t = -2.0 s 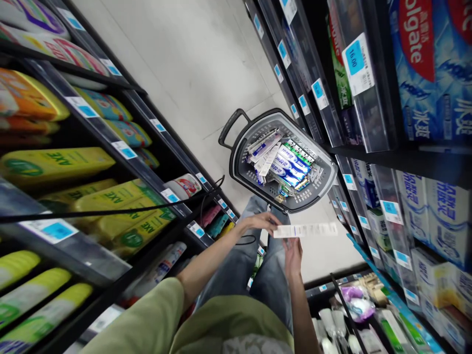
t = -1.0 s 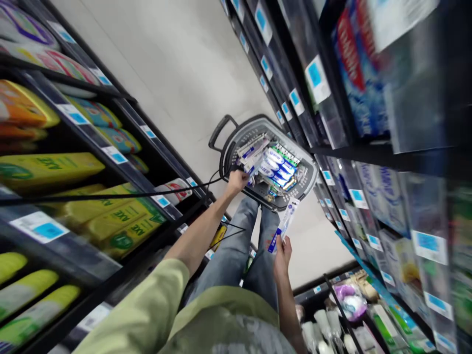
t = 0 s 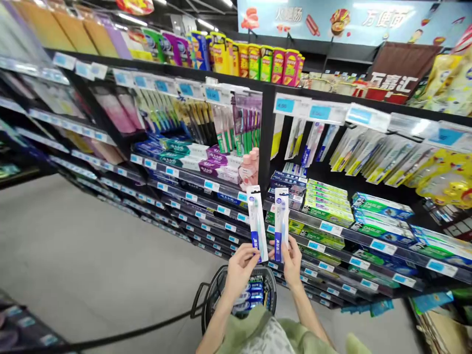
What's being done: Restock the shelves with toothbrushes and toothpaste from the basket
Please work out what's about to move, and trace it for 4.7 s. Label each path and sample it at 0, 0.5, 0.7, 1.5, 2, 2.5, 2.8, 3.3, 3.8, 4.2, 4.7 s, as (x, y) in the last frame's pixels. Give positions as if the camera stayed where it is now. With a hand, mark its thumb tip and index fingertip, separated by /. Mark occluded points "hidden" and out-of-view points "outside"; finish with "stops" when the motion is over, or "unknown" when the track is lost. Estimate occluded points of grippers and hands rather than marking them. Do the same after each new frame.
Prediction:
white and blue toothbrush pack: (281, 224) (300, 225) (302, 225) (298, 226) (306, 229) (320, 234) (323, 234) (324, 236) (325, 236) (326, 238) (326, 242)
white and blue pack with green toothbrush: (257, 223) (277, 220) (277, 218) (287, 216) (296, 218) (319, 205) (311, 164) (305, 157) (308, 157) (311, 156) (314, 155)
left hand: (260, 255)/(260, 256) (275, 248)/(274, 251) (275, 246)/(275, 248) (282, 240)/(280, 242) (296, 206)/(284, 191) (323, 193)/(312, 174) (320, 145)/(310, 126) (317, 134)/(316, 126) (321, 134)/(320, 122) (322, 135)/(319, 120) (320, 141)/(316, 130)
right hand: (282, 244)/(280, 235) (296, 241)/(297, 237) (298, 239)/(299, 236) (285, 241)/(295, 232) (295, 243)/(303, 237) (311, 241)/(313, 239) (315, 239)/(315, 238) (314, 240)/(316, 241) (316, 240)/(317, 240) (322, 241)/(319, 241) (328, 245)/(320, 244)

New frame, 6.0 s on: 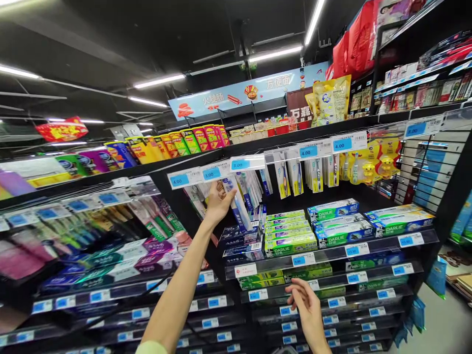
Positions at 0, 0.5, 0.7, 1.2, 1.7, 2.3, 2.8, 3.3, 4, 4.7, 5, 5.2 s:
white and blue toothbrush pack: (238, 204) (240, 203) (241, 203) (248, 197) hidden hidden hidden hidden hidden hidden hidden hidden
left hand: (236, 188)/(227, 174) (239, 186)/(233, 170) (240, 186)/(234, 170) (246, 183)/(241, 174) (251, 257)/(254, 247) outside outside outside outside outside outside outside
right hand: (294, 288)/(291, 281) (292, 289)/(288, 288) (292, 290)/(289, 289) (296, 293)/(294, 292) (279, 305)/(279, 305) outside outside outside unknown

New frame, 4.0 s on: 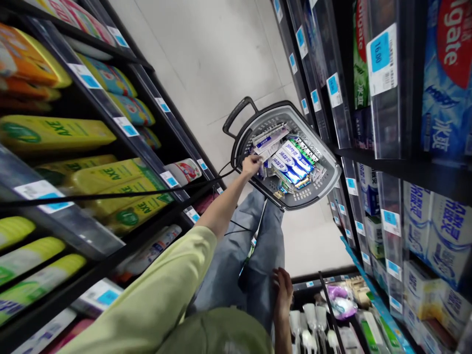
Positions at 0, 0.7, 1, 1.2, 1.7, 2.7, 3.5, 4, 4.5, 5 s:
white and blue toothbrush pack: (268, 150) (299, 231) (305, 233) (294, 239) (291, 240) (290, 239) (315, 266) hidden hidden hidden
white and blue toothbrush pack: hidden hidden hidden hidden hidden hidden (273, 225) outside hidden hidden
left hand: (262, 164)/(262, 160) (282, 257)/(282, 260) (283, 258)/(287, 259) (274, 194)/(279, 185) (261, 188)/(267, 181) unknown

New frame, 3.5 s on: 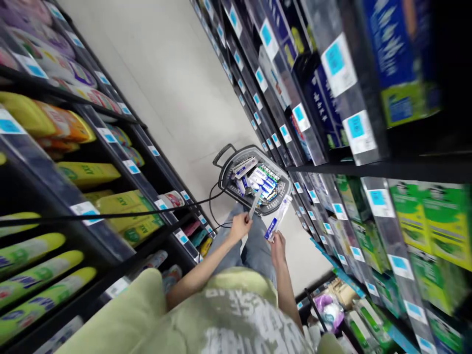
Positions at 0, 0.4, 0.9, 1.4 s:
white and blue toothbrush pack: (278, 218) (301, 207) (310, 231) (358, 240)
white and blue toothbrush pack: (254, 206) (278, 226) (288, 230) (282, 231)
left hand: (249, 221)/(249, 224) (265, 250)/(267, 253) (276, 278)/(274, 248) (268, 275)/(267, 249)
right hand: (273, 232)/(273, 233) (290, 229)/(289, 221) (293, 263)/(289, 250) (316, 268)/(318, 256)

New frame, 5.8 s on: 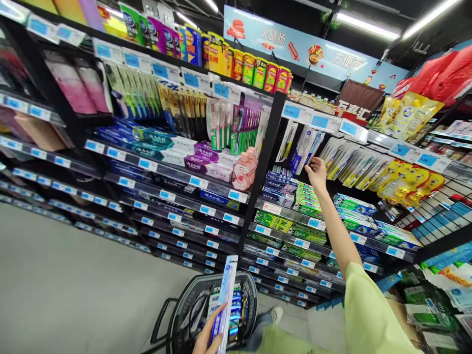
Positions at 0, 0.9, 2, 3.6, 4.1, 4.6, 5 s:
white and blue toothbrush pack: hidden (230, 271) (285, 211) hidden hidden hidden hidden
right hand: (304, 165)/(311, 159) (228, 261)/(228, 261) (289, 200)/(287, 192) unknown

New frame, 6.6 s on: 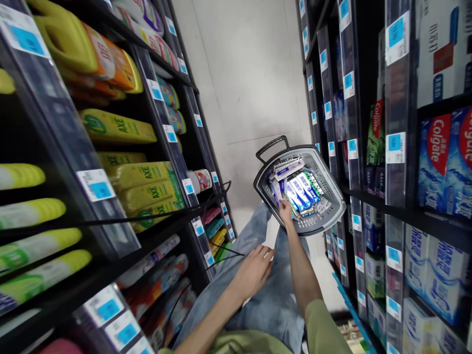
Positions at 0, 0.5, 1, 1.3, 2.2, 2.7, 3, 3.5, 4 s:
white and blue toothbrush pack: (281, 192) (301, 224) (371, 311) outside outside outside outside outside outside
white and blue toothbrush pack: (277, 190) (295, 223) (342, 298) outside outside outside outside outside outside
left hand: (271, 260)/(278, 253) (280, 301)/(286, 290) outside/(347, 328) outside unknown
right hand: (279, 202)/(278, 201) (306, 250)/(303, 245) outside/(351, 348) outside outside outside outside outside unknown

